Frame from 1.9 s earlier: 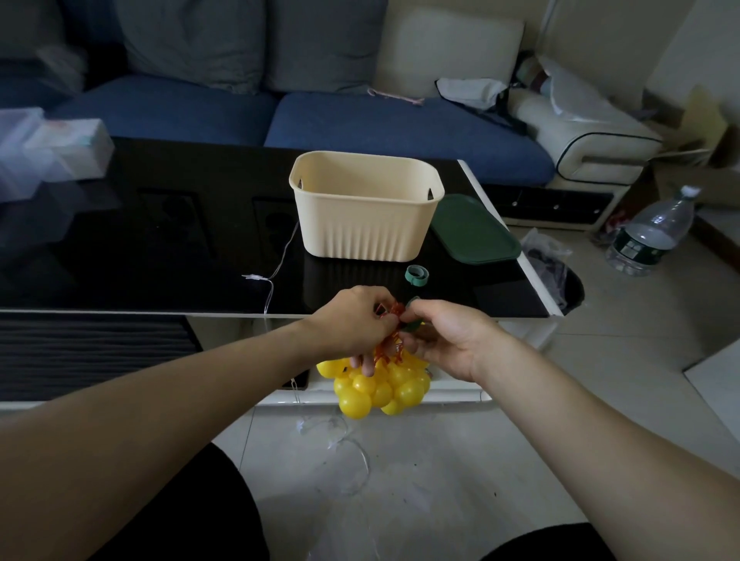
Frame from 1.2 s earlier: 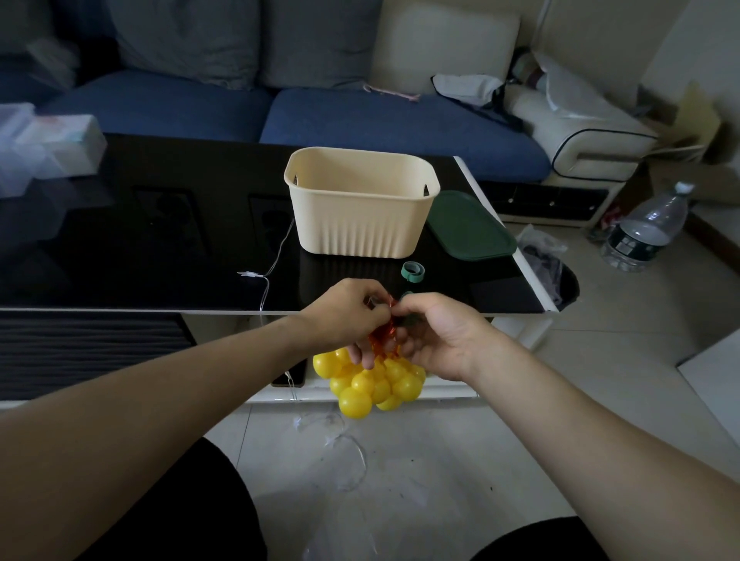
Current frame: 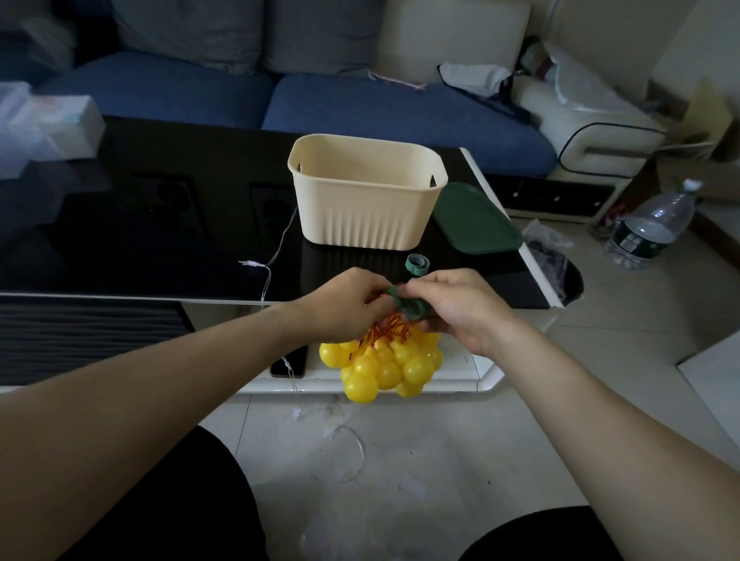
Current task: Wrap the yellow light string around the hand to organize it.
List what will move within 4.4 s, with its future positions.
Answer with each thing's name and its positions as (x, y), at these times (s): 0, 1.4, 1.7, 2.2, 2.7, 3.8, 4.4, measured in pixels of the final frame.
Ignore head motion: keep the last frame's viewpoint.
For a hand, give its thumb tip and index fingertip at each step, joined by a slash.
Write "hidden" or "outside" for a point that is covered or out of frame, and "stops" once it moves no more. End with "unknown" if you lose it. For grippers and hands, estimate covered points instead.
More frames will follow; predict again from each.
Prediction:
yellow gourd light string with red wire: (383, 356) (379, 364) (396, 375) (398, 372) (392, 378) (385, 353) (364, 364)
green strap tie: (409, 305) (380, 293) (390, 298) (387, 285) (393, 283) (400, 289) (388, 309)
left hand: (394, 296)/(391, 311) (379, 308)/(375, 323) (390, 318)/(385, 328) (391, 315)/(392, 324) (395, 315)/(398, 339) (395, 290)/(396, 273) (381, 301)/(378, 319)
right hand: (395, 291)/(399, 295) (406, 354)/(384, 305) (394, 318)/(395, 307) (399, 294)/(398, 292) (395, 300)/(400, 301) (395, 276)/(414, 263) (399, 317)/(389, 303)

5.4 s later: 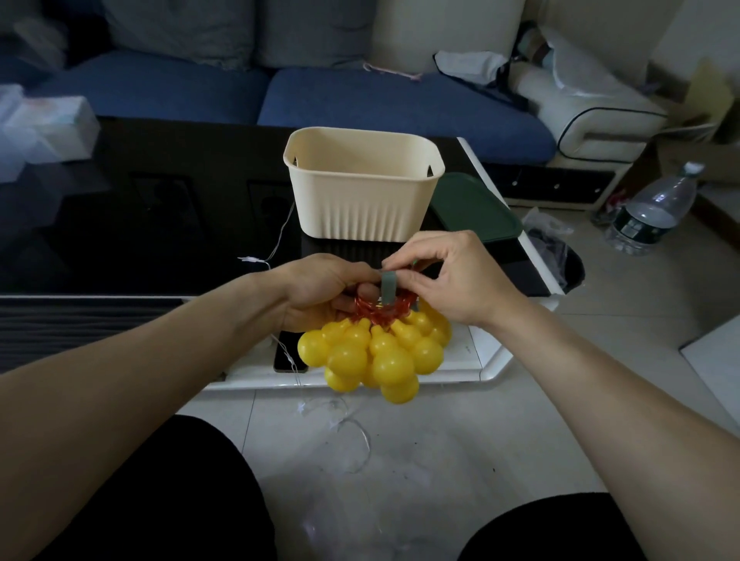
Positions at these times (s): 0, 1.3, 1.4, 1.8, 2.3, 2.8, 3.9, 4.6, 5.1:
yellow gourd light string with red wire: (376, 345) (373, 355) (373, 354) (359, 354) (369, 349) (357, 352) (363, 350) (395, 388) (413, 320)
green strap tie: (388, 286) (392, 267) (391, 269) (380, 284) (391, 285) (379, 294) (381, 294) (393, 284) (402, 276)
left hand: (383, 278)/(375, 290) (385, 289)/(384, 306) (387, 291)/(385, 308) (380, 294)/(369, 309) (386, 281)/(376, 268) (375, 282)/(375, 295) (379, 291)/(371, 313) (409, 323)/(401, 353) (399, 259)/(403, 289)
right hand: (389, 275)/(385, 267) (387, 276)/(398, 283) (385, 274)/(392, 282) (379, 276)/(378, 277) (389, 270)/(400, 263) (375, 285)/(393, 267) (382, 288)/(384, 284) (393, 331)/(399, 309) (405, 283)/(443, 226)

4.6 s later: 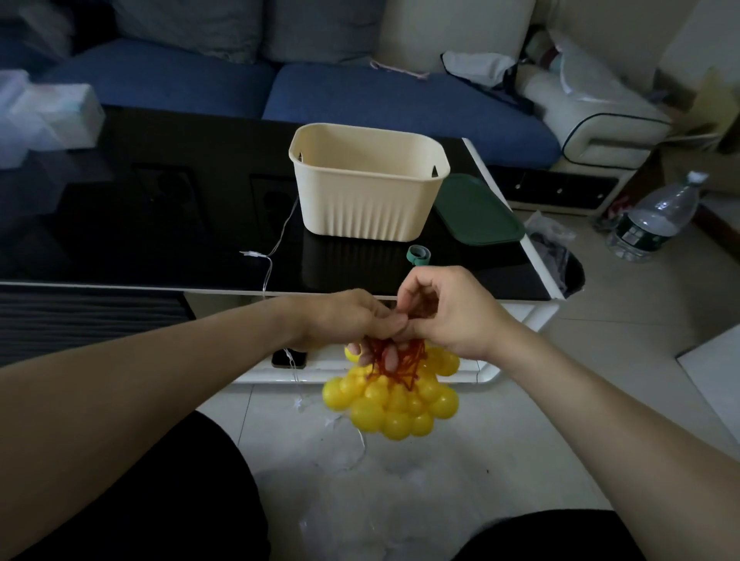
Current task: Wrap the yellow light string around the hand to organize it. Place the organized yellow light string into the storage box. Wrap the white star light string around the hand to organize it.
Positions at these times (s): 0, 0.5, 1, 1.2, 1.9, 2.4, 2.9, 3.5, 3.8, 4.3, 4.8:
yellow gourd light string with red wire: (393, 386) (413, 319) (427, 182) (442, 75) (382, 158) (415, 162) (387, 167) stops
green strap tie: (395, 282) (404, 275) hidden hidden hidden hidden (397, 168) stops
white star light string: (277, 335) (277, 335) (277, 335) (277, 335) (277, 335) (277, 335) (277, 335) (281, 303) (303, 312) (362, 312) (408, 292)
left hand: (410, 322)/(401, 352) (401, 258)/(404, 288) (390, 107)/(407, 148) (411, 12)/(428, 44) (387, 131)/(379, 145) (415, 143)/(399, 138) (392, 117)/(382, 141) (282, 261)/(269, 263) (336, 268)/(316, 276) (374, 251)/(360, 274) (376, 300)/(360, 322)
right hand: (393, 330)/(400, 308) (407, 282)/(446, 226) (443, 224)/(481, 216) (437, 266)/(464, 239) (422, 264)/(435, 243) (415, 262)/(427, 240) (413, 272)/(420, 252) (385, 292)/(385, 291) (372, 284)/(372, 283) (372, 279)/(371, 293) (498, 234)/(492, 244)

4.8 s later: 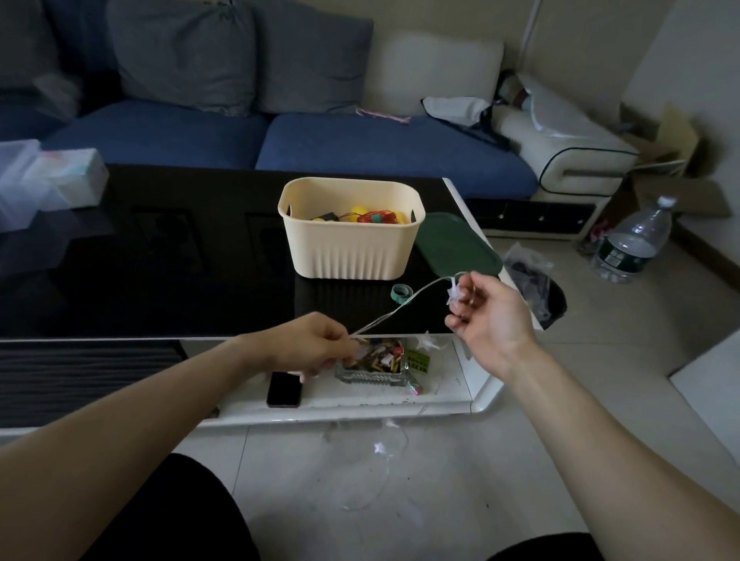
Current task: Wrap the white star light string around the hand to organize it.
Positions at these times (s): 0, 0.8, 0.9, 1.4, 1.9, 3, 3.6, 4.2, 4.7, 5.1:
white star light string: (387, 335) (379, 378) (375, 378) (371, 366) (356, 359) (356, 377) (359, 392) (345, 366) (339, 370) (333, 349)
left hand: (360, 343)/(346, 364) (379, 317)/(378, 357) (378, 312)/(384, 338) (345, 287)/(357, 302) (293, 276)/(309, 285) (347, 293)/(361, 303) (370, 323)/(377, 338) (351, 298)/(363, 307) (332, 287)/(345, 294) (294, 270)/(305, 276)
right hand: (468, 277)/(462, 287) (383, 329)/(381, 333) (380, 337)/(377, 333) (387, 360)/(403, 356) (409, 361)/(413, 357) (382, 339)/(373, 345) (363, 338)/(379, 336) (358, 331)/(367, 326) (360, 354)/(350, 342) (400, 306)/(402, 309)

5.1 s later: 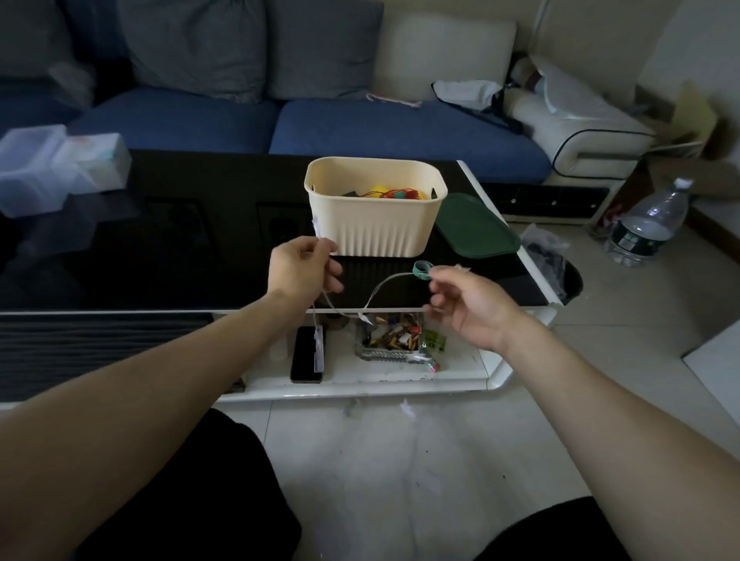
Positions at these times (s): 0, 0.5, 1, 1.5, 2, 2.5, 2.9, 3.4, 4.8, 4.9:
white star light string: (363, 317) (382, 302) (361, 332) (346, 316) (393, 317) (388, 321) (387, 309) (371, 310) (376, 314) (377, 315)
left hand: (324, 241)/(335, 248) (329, 248)/(337, 255) (326, 240)/(341, 251) (345, 233)/(359, 239) (400, 247)/(412, 259) (402, 245)/(419, 263) (360, 217)/(378, 234) (339, 219)/(355, 227) (364, 228)/(382, 244) (366, 230)/(386, 246)
right hand: (427, 275)/(429, 278) (475, 264)/(474, 267) (424, 247)/(422, 249) (365, 248)/(369, 244) (404, 268)/(397, 252) (395, 290)/(410, 236) (418, 291)/(439, 302) (434, 330)/(444, 338) (491, 292)/(483, 307) (480, 290)/(472, 303)

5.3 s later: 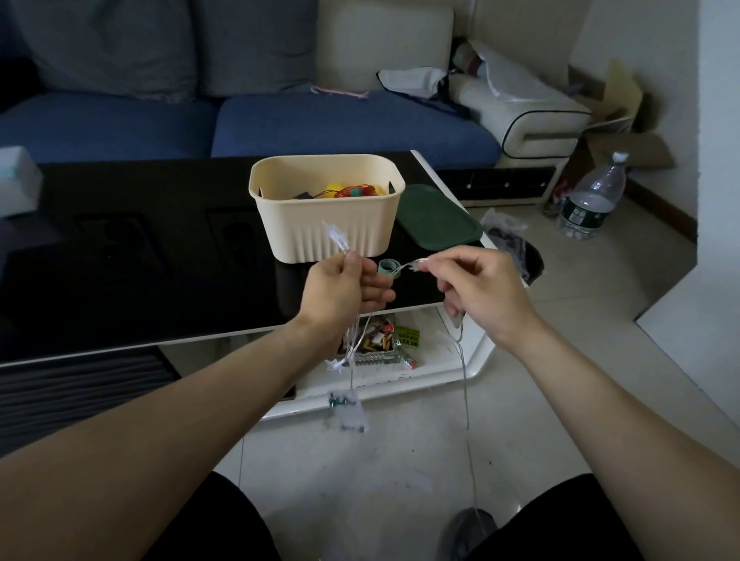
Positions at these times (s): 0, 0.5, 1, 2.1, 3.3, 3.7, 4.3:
white star light string: (353, 335) (368, 334) (355, 338) (369, 330) (351, 318) (332, 315) (324, 320)
left hand: (352, 254)/(374, 272) (368, 259)/(391, 282) (372, 276)/(379, 302) (380, 279)/(388, 305) (332, 241)/(341, 245) (305, 239)/(308, 239) (300, 243)/(320, 247)
right hand: (431, 263)/(420, 268) (393, 272)/(388, 260) (376, 293)/(368, 285) (383, 280)/(385, 273) (381, 332)/(398, 325) (403, 347)/(406, 341) (426, 347)/(447, 363)

